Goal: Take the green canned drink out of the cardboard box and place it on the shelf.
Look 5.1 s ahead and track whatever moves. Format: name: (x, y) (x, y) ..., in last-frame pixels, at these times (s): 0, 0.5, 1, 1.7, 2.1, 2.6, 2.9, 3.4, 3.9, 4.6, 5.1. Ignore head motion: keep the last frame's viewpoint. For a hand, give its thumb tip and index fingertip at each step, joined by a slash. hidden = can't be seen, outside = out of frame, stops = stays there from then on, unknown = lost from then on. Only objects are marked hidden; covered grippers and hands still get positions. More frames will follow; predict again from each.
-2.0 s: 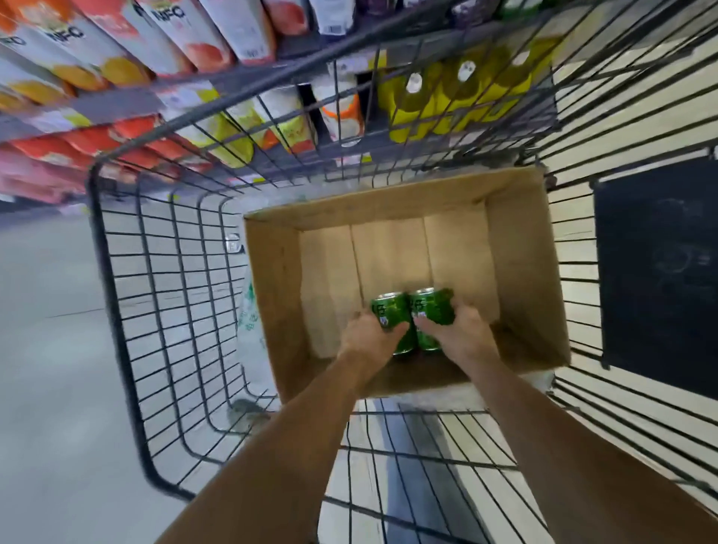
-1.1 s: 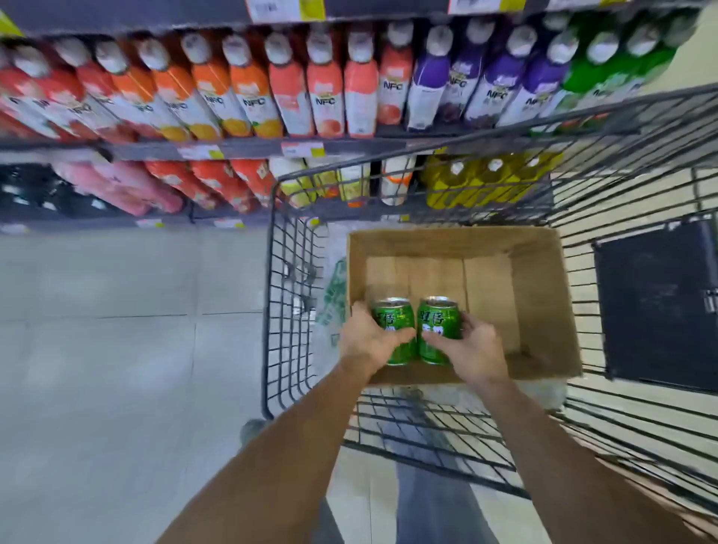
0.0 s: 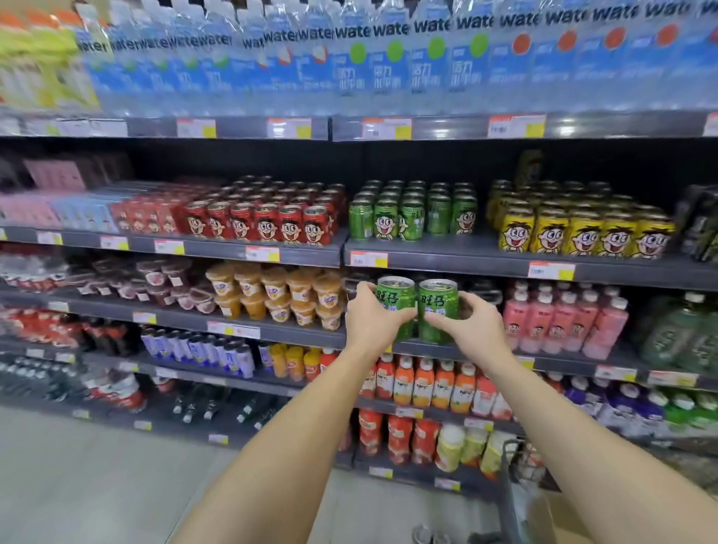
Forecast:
green drink can: (396, 306) (407, 247) (420, 215) (438, 222) stops
green drink can: (438, 310) (442, 249) (451, 220) (465, 221) stops
left hand: (416, 307)/(377, 290) (425, 245)/(392, 230) (435, 214)/(406, 201) (452, 221)/(428, 211) (447, 229)/(427, 216) (445, 232)/(425, 223) (447, 229)/(426, 220) (445, 228)/(426, 218) (443, 227)/(427, 214) (432, 247)/(425, 248) (429, 256)/(424, 251)
right hand: (425, 314)/(446, 294) (430, 253)/(447, 243) (442, 225)/(456, 217) (458, 225)/(480, 215) (455, 231)/(476, 221) (454, 232)/(477, 220) (454, 233)/(476, 222) (455, 233)/(477, 222) (454, 234)/(476, 225) (456, 232)/(476, 223) (456, 227)/(479, 219)

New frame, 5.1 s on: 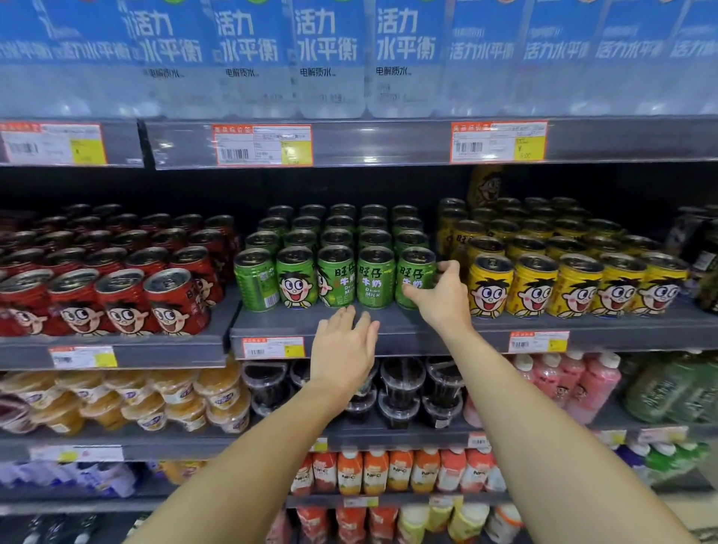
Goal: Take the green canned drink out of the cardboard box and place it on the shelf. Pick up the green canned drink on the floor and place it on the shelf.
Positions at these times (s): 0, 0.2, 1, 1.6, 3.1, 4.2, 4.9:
left hand: (367, 334)/(359, 324) (370, 325)/(361, 313) (380, 347)/(355, 312) (369, 525)/(342, 485) outside outside outside
right hand: (402, 285)/(433, 269) (401, 283)/(431, 266) (414, 313)/(436, 305) (416, 512)/(440, 457) outside outside outside

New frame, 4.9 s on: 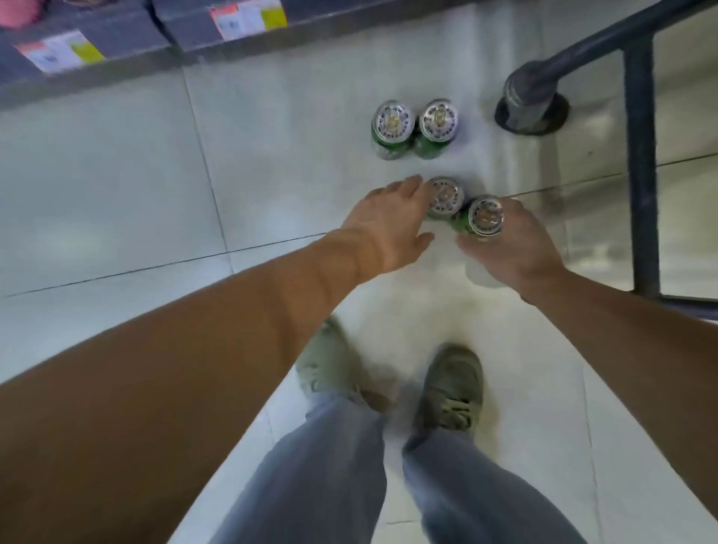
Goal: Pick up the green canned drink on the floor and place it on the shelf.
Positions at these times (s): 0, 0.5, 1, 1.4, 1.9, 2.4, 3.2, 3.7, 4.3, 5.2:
green drink can: (444, 197) (443, 200) (416, 219) (366, 100) hidden hidden hidden hidden hidden hidden
green drink can: (480, 218) (486, 218) (481, 237) (502, 124) hidden hidden hidden hidden hidden hidden
left hand: (429, 231)/(425, 180) (445, 226)/(430, 158) (421, 240)/(405, 206) (398, 154)/(350, 69) unknown
right hand: (451, 238)/(483, 214) (457, 235)/(502, 202) (462, 249)/(487, 226) (467, 181)/(518, 95) unknown

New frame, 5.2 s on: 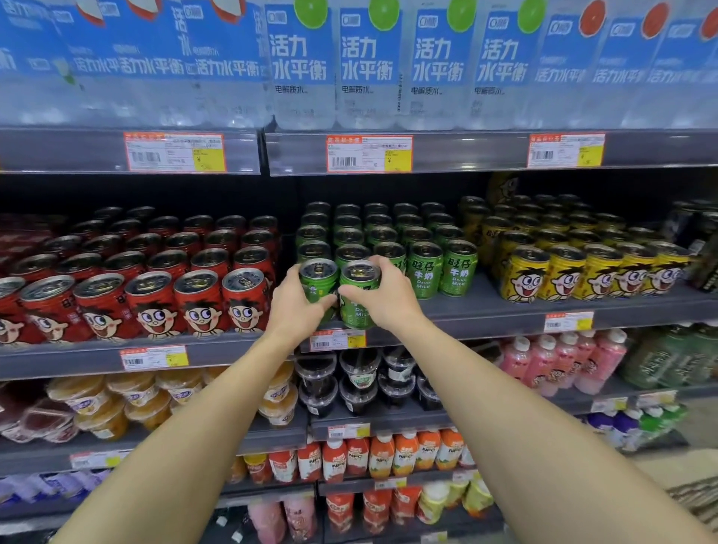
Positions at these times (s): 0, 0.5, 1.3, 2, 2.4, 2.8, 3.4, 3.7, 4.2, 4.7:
left hand: (336, 295)/(308, 264) (330, 316)/(293, 292) (335, 343)/(300, 306) (340, 348)/(299, 308) (340, 365)/(306, 321) (384, 488)/(372, 464) outside outside outside outside
right hand: (341, 285)/(366, 259) (341, 286)/(373, 257) (347, 300)/(380, 277) (346, 303)/(382, 287) (350, 348)/(381, 315) (402, 473)/(428, 452) outside outside outside outside

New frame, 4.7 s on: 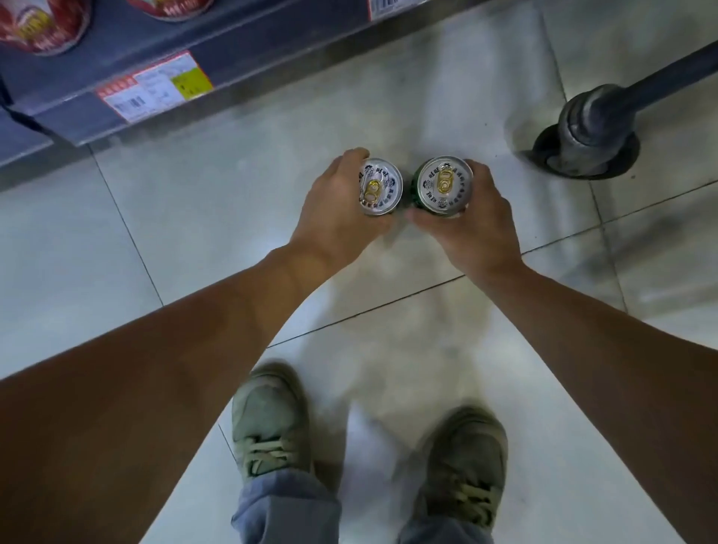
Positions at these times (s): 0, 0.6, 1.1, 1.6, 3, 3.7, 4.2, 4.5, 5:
green drink can: (378, 187) (323, 153) hidden hidden hidden hidden hidden hidden hidden
left hand: (405, 215)/(370, 162) (389, 263)/(310, 129) unknown
right hand: (406, 212)/(443, 173) (420, 260)/(526, 178) unknown

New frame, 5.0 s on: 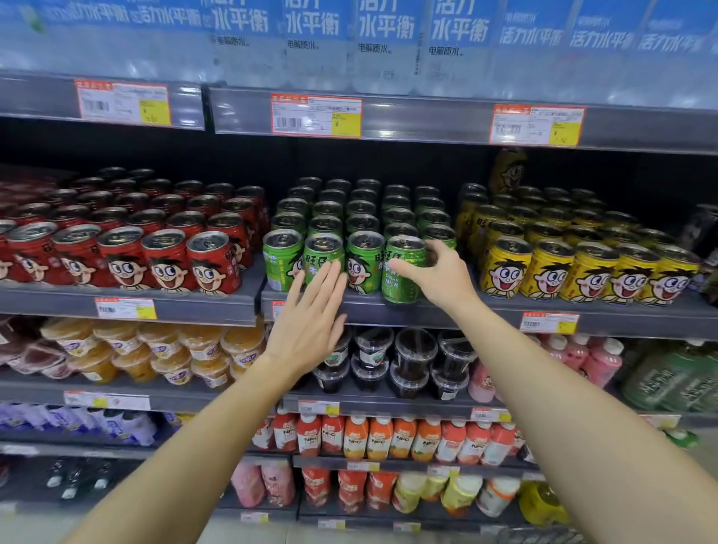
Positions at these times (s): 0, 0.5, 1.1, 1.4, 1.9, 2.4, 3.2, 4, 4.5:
left hand: (344, 313)/(338, 273) (336, 330)/(307, 291) (338, 332)/(310, 291) (339, 337)/(310, 292) (279, 287)/(273, 286) (296, 248)/(276, 225) (295, 256)/(288, 228) (287, 241)/(278, 226) (300, 228)/(283, 226)
right hand: (389, 260)/(411, 246) (382, 272)/(420, 240) (385, 273)/(418, 248) (384, 286)/(421, 260) (415, 281)/(448, 274) (303, 265)/(327, 226) (310, 266)/(319, 235) (298, 245)/(318, 229) (314, 229)/(343, 225)

